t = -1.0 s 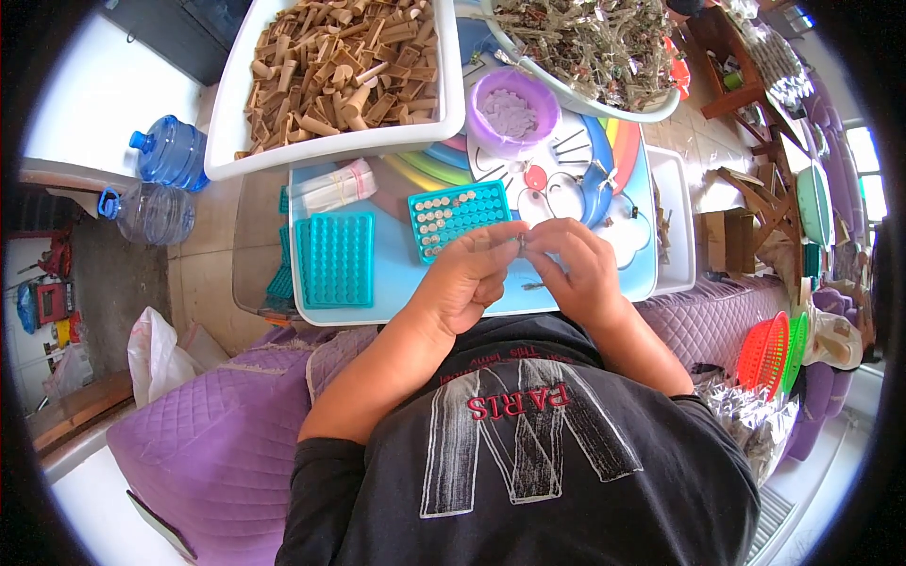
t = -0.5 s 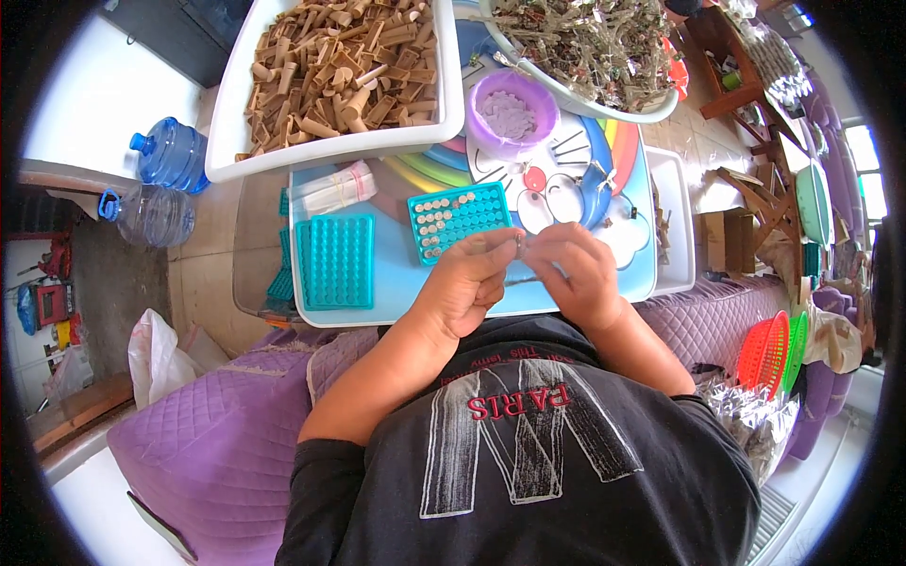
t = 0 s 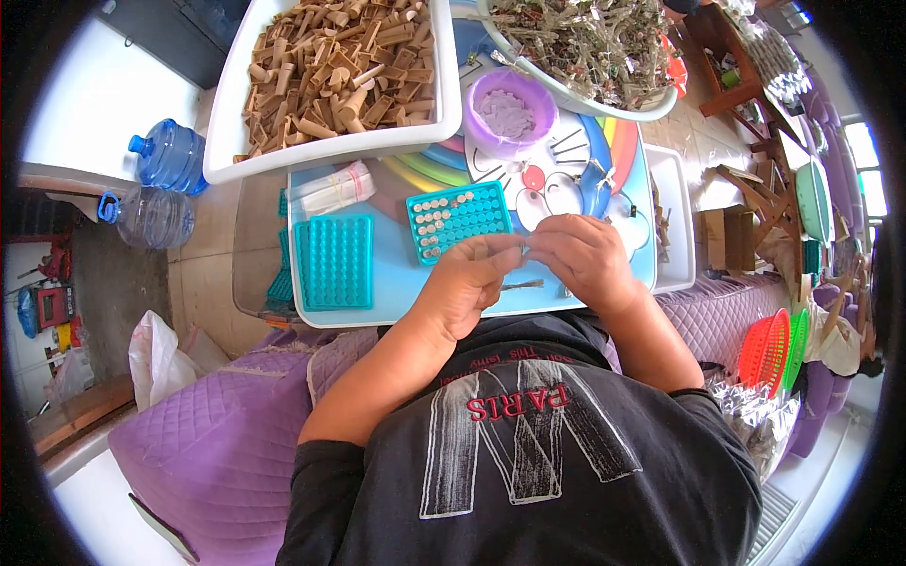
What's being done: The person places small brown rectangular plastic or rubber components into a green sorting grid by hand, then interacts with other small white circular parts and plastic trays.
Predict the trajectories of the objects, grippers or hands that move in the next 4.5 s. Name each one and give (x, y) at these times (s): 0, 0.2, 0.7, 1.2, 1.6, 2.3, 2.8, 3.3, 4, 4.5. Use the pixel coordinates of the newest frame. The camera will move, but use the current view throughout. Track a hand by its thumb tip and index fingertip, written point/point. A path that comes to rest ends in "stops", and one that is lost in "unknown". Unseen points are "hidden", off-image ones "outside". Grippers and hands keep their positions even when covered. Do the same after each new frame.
small brown rectangular housing: hidden hidden hidden hidden (492, 262) (483, 261) (490, 264) (474, 253) (467, 238) (467, 239)
thin wire assembly with grey strip: (524, 284) (522, 293) (521, 293) (524, 292) (527, 292) (498, 304) (492, 301) (484, 292) (478, 278) (487, 302)
left hand: (511, 251)/(519, 244) (517, 254)/(520, 245) (513, 257)/(518, 248) (516, 253)/(521, 245) (526, 265)/(527, 263) (471, 237)/(493, 232) (470, 238)/(495, 229) (461, 232)/(473, 226) (454, 228)/(454, 219) (454, 231)/(455, 220)
right hand: (540, 255)/(539, 244) (541, 258)/(538, 247) (548, 252)/(535, 243) (542, 253)/(542, 242) (546, 234)/(549, 228) (501, 251)/(503, 243) (501, 248)/(501, 240) (495, 261)/(508, 246) (495, 269)/(501, 266) (483, 279)/(480, 264)

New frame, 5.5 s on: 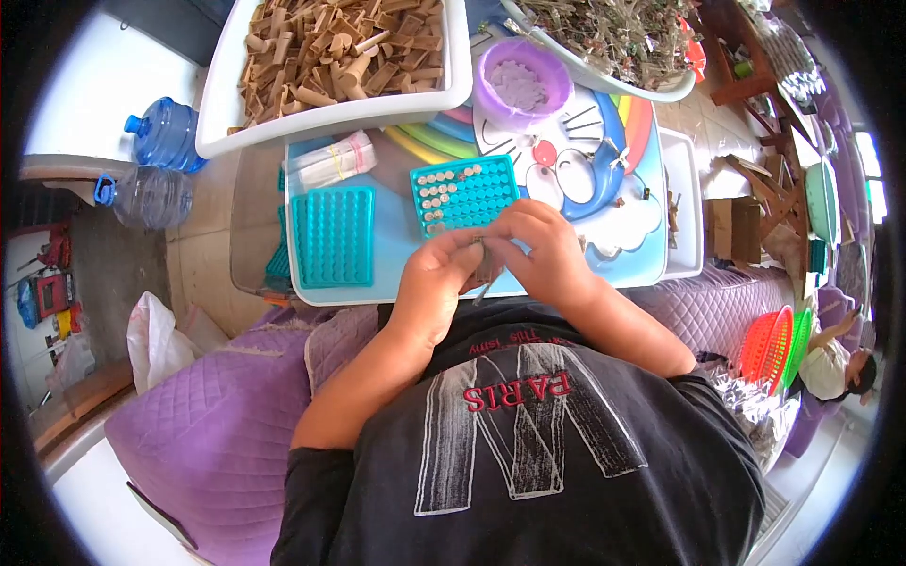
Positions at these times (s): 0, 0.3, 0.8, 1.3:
small brown rectangular housing: (480, 259) (456, 256) (450, 243) (454, 244)
thin wire assembly with grey strip: (483, 291) (469, 296) (462, 283) (464, 279)
small white round button cell: (477, 168) (476, 168) (459, 215) hidden
left hand: (474, 243)/(486, 233) (444, 243)/(457, 237) (437, 232)/(449, 226) (442, 234)/(452, 223)
right hand: (495, 240)/(489, 226) (491, 191)/(487, 183) (473, 220)/(475, 211) (479, 208)/(475, 196)

